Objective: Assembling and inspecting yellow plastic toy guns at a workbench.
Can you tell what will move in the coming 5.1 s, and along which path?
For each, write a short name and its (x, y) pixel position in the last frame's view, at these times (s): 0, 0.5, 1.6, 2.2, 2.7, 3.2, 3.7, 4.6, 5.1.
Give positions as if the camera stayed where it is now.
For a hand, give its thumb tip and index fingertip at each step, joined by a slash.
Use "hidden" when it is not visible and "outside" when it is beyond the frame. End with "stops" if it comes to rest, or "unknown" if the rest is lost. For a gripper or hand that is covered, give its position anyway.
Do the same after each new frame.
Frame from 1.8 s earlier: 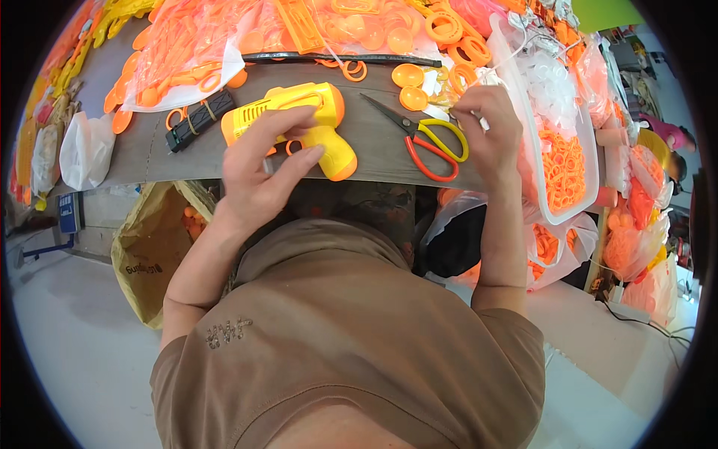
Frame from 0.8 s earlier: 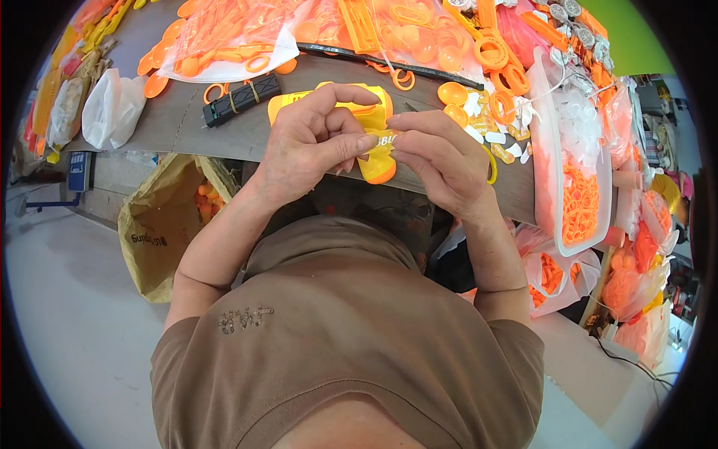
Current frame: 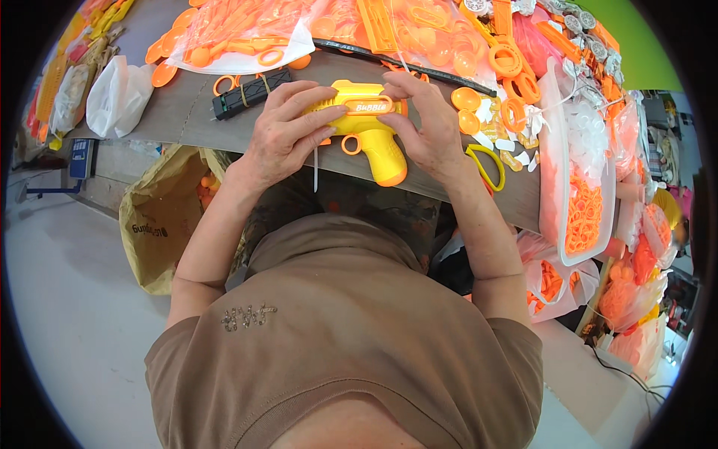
assembled yellow and orange toy gun: (357, 118) (357, 118) (355, 136) (183, 225) (172, 178) hidden hidden hidden hidden
oval logo sticker: (370, 108) (369, 108) (365, 137) hidden hidden hidden hidden hidden hidden
yellow gun shell half: hidden hidden hidden hidden hidden outside outside (147, 23) (147, 23)
left hand: (328, 128)/(345, 107) (326, 132)/(352, 110) (337, 164)/(330, 103) (196, 224)/(194, 200) (155, 50)/(152, 38) outside outside outside outside
right hand: (387, 113)/(389, 76) (384, 119)/(390, 79) (386, 127)/(386, 94) (280, 204)/(264, 164) (357, 156)/(360, 138) (380, 151)/(377, 145) (381, 151)/(377, 144) (389, 153)/(387, 150) (379, 145)/(375, 130)

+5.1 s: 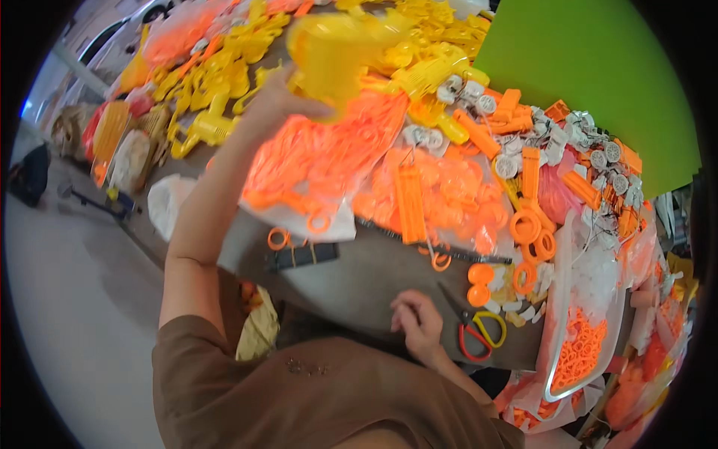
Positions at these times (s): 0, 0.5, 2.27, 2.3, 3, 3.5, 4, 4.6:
yellow gun shell half: (337, 54) (392, 305) (402, 280) (401, 280) (399, 275) (397, 276) (384, 307) (384, 307)
white motor mechanism with tube: (423, 138) (423, 138) (423, 138) (423, 138) (423, 138) (423, 138) (451, 153) (315, 229)
orange battery holder: (411, 204) (411, 204) (411, 204) (411, 204) (457, 175) (453, 181) (475, 128) (409, 379)
left hand: (330, 107)/(328, 75) (352, 308)/(366, 281) (380, 305)/(383, 276) (379, 304)/(382, 275) (383, 296)/(381, 267) (382, 296)/(378, 267) (366, 281)/(364, 262) (260, 225)/(333, 234)
right hand: (400, 311)/(398, 299) (444, 311)/(432, 274) (440, 193)/(445, 181) (438, 193)/(442, 181) (451, 171)/(461, 151) (446, 195)/(470, 178) (470, 144)/(491, 114) (426, 368)/(418, 346)

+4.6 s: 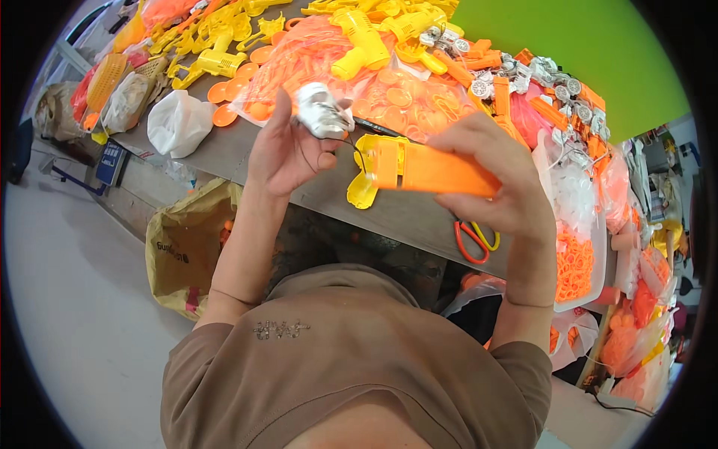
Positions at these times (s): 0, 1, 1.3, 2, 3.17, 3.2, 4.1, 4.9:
yellow gun shell half: (372, 159) (372, 159) (372, 159) (372, 159) (372, 159) (372, 159) (372, 159) (393, 175)
white motor mechanism with tube: (321, 112) (355, 64) (397, 28) (371, 38) (374, 44) (383, 53) (397, 146) (417, 156)
orange battery holder: (435, 171) (385, 106) (390, 110) (391, 140) hidden hidden (370, 116) (370, 116)
left hand: (281, 88)/(344, 97) (349, 39)/(367, 47) (377, 37)/(387, 39) (377, 46)/(404, 28) (382, 57)/(379, 38) (382, 77)/(377, 60) (393, 164)/(389, 143) (402, 164)/(404, 141)
right hand: (443, 196)/(436, 144) (366, 101)/(375, 62) (428, 47)/(420, 32) (429, 54)/(392, 50) (412, 68)/(405, 57) (413, 90)/(403, 82) (403, 163)/(408, 170) (409, 170)/(414, 162)

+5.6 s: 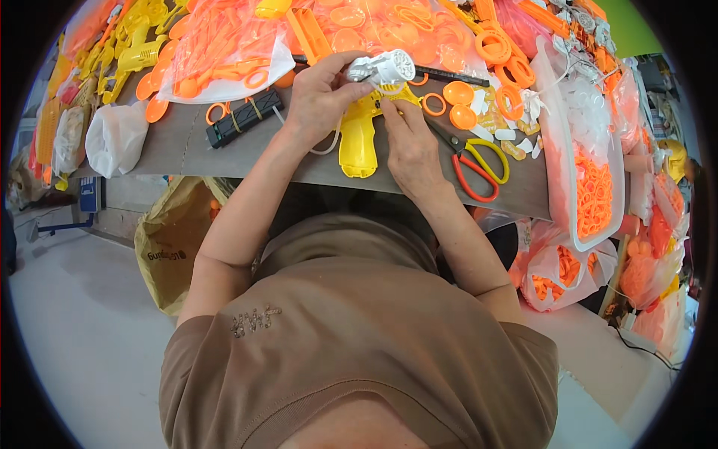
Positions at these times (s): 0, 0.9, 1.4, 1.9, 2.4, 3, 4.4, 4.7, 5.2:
yellow gun shell half: (366, 114) (352, 127) stops
white motor mechanism with tube: (381, 70) (393, 86) (402, 93) (393, 112) (396, 113) (398, 115) (400, 112) (392, 106) (384, 108)
orange battery holder: (310, 36) (310, 36) (325, 73) (311, 129) (315, 136) (321, 136) (339, 150) (333, 148) (323, 187)
left hand: (369, 90)/(365, 61) (333, 184)/(337, 152) (310, 73)/(338, 59) (330, 134)/(325, 97) (338, 126)/(339, 103) (346, 112)/(337, 96) (345, 123)/(352, 98) (353, 121)/(352, 97) (357, 127)/(352, 122)
right hand: (392, 129)/(385, 103) (412, 91)/(410, 62) (428, 97)/(419, 76) (401, 130)/(413, 102) (405, 131)/(417, 103) (409, 127)/(420, 104) (419, 121)/(422, 98) (414, 114)/(410, 100) (376, 113)/(379, 97)

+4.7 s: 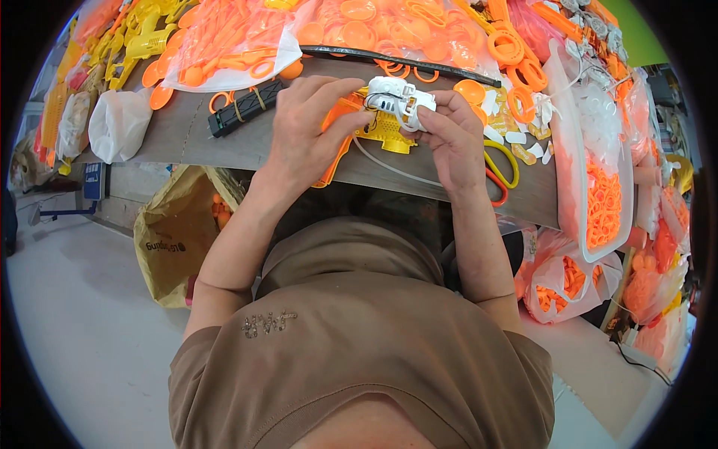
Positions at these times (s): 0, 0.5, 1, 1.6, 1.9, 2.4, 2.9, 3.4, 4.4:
yellow gun shell half: (371, 127) (371, 127) (371, 127) (371, 127) (387, 139) (373, 105) (366, 99) (366, 103) (378, 102)
white motor mechanism with tube: (401, 101) (392, 103) (396, 105) (380, 118) (383, 128) (362, 74) (365, 63) (369, 67) (388, 81)
orange battery holder: (337, 140) (324, 182) (324, 182) (324, 182) (324, 182) (328, 146) (327, 143) (323, 146) (332, 148)
left hand: (359, 114)/(359, 89) (363, 122)/(358, 115) (364, 124)/(376, 106) (354, 126)/(366, 90) (349, 118)/(372, 88) (352, 104)/(357, 60) (352, 91)/(356, 54) (353, 98)/(357, 63) (371, 95)/(375, 69)
right hand: (423, 110)/(420, 96) (383, 107)/(387, 92) (384, 107)/(395, 88) (403, 165)/(407, 108) (397, 160)/(401, 87) (382, 121)/(396, 47) (376, 105)/(388, 39) (371, 128)/(412, 46) (393, 116)/(398, 63)

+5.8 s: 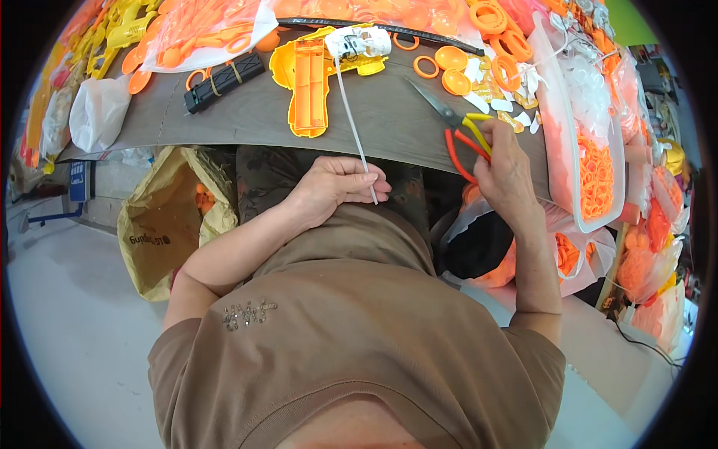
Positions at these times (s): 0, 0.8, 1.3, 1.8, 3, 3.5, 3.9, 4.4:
scissors with red and yellow handles: (455, 126) (403, 205) (404, 196) (457, 122) (489, 112) stops
short piece of clear tube: (371, 187) (370, 196) (358, 199) hidden hidden hidden hidden hidden
clear plastic cap: hidden hidden hidden hidden hidden hidden (503, 66) (401, 76)
left hand: (373, 176)/(382, 173) (375, 178)/(390, 172) (364, 200)/(369, 190) (91, 103)/(90, 101) (384, 123)/(384, 111) (376, 107)/(377, 99) (375, 90)/(374, 85) (376, 98)/(373, 96)
right hand: (488, 155)/(485, 125) (402, 228)/(395, 194) (404, 230)/(406, 199) (474, 139)/(469, 109) (514, 60)/(511, 49) (571, 81)/(575, 77) (513, 70)/(500, 67) (423, 77)/(403, 68)

